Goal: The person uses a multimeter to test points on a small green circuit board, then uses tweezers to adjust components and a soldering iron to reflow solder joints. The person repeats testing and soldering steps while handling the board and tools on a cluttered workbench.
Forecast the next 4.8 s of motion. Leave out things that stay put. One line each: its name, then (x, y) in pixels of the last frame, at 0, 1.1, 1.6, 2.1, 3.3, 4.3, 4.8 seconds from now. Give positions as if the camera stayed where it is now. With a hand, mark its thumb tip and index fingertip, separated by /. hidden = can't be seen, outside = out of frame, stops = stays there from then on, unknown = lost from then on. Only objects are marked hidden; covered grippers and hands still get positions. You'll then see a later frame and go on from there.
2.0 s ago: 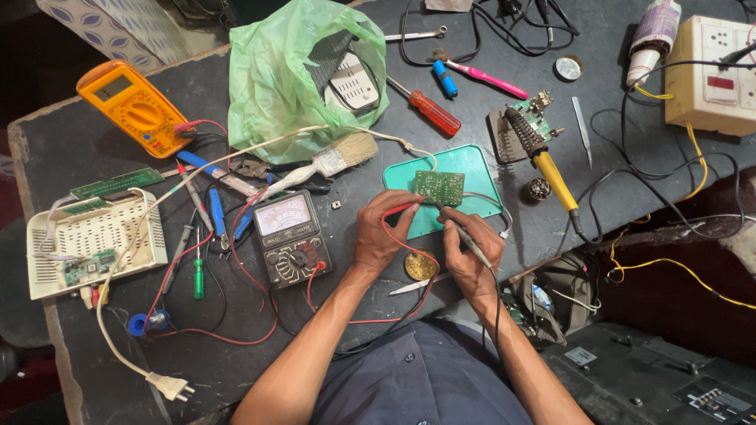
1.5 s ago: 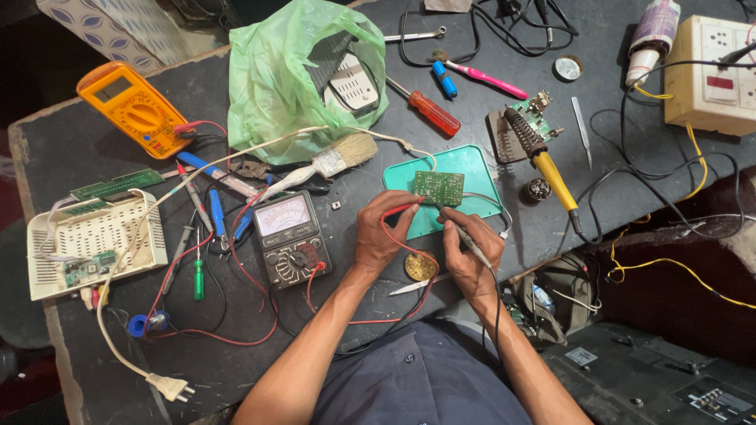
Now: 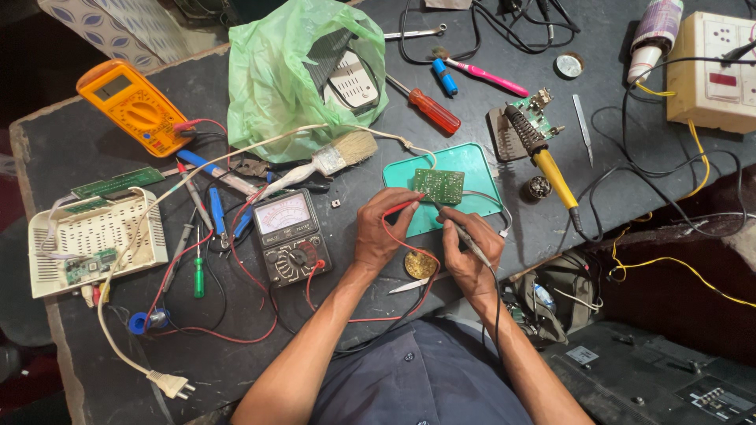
red multimeter probe: (398, 207) (351, 242) (348, 229) (345, 215) stops
grey multimeter probe: (471, 243) (380, 282) stops
pointed metal tweezers: (412, 284) (412, 284) (412, 284) (412, 284) (418, 273) (428, 280) (464, 227)
black analog multimeter: (292, 238) (274, 252) (282, 245) stops
left hand: (416, 203)/(418, 193) (349, 232)/(353, 223) (361, 219)/(374, 176) (420, 210)/(425, 170) (425, 208)/(420, 170) stops
right hand: (447, 221)/(445, 211) (376, 288)/(359, 257) (456, 220)/(464, 186) (466, 232)/(472, 207) (437, 288)/(434, 273) (456, 286)/(458, 278) (488, 252)/(484, 242)

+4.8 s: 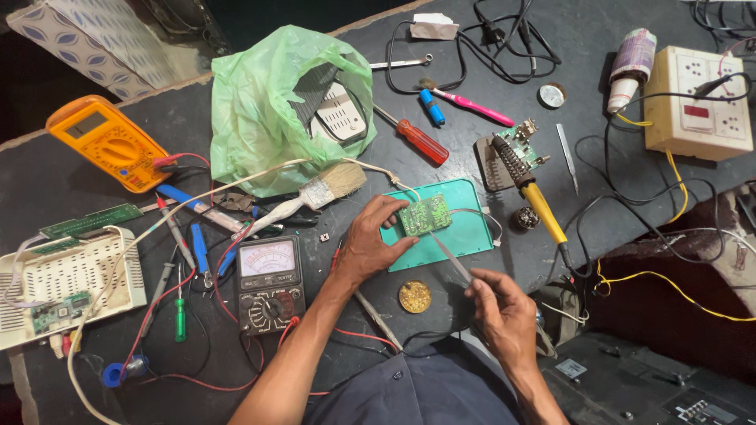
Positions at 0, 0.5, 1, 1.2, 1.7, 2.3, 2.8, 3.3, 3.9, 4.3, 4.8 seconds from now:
small green circuit board: (424, 216) (421, 216) (420, 214) (422, 214) (424, 200) (424, 204) stops
long flat steel tweezers: (567, 157) (567, 157) (563, 151) (566, 152) (567, 119) (532, 253) (479, 256) (468, 245) (467, 256) stops
left hand: (415, 241)/(409, 202) (411, 241)/(406, 202) (411, 239)/(405, 200) (412, 237)/(405, 198) (418, 224)/(408, 188) (417, 226)/(410, 192) (414, 228)/(409, 192) stops
right hand: (477, 285)/(473, 273) (469, 288)/(471, 269) (561, 164)/(578, 155) (567, 157)/(578, 155) (571, 135)/(586, 132) (503, 222)/(506, 227) (461, 232)/(457, 233) (440, 230)/(446, 220) (437, 230)/(439, 224) stops

